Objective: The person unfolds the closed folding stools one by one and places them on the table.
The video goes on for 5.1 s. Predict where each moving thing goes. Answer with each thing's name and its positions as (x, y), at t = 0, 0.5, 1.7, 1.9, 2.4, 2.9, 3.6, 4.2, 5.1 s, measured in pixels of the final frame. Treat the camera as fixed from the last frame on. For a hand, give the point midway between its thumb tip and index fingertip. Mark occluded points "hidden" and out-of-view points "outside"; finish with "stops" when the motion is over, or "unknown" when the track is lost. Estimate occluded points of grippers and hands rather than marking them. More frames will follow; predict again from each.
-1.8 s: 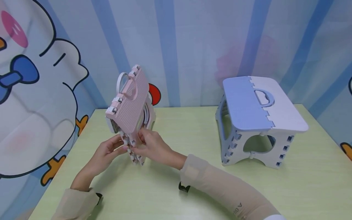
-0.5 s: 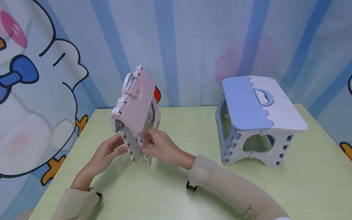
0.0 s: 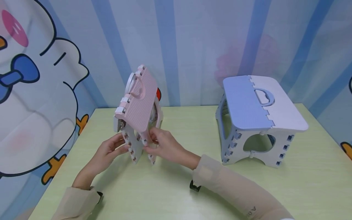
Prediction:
pink and white folding stool: (138, 114) (140, 114) (144, 115) (144, 115) (145, 115) (146, 116) (147, 116) stops
right hand: (147, 141) (150, 142) (157, 141) (157, 141) (159, 141) (161, 140) (164, 141) (166, 141) (169, 141)

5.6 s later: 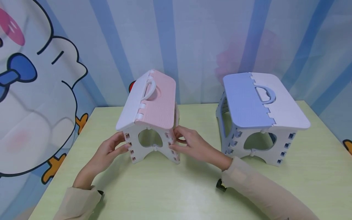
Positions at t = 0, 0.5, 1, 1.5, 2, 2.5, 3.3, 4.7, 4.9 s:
left hand: (134, 136) (134, 136) (134, 136) (134, 137) (127, 131) (119, 116) (134, 99) (143, 97) (142, 97)
right hand: (170, 140) (172, 140) (172, 140) (171, 140) (180, 124) (182, 108) (168, 96) (158, 95) (158, 95)

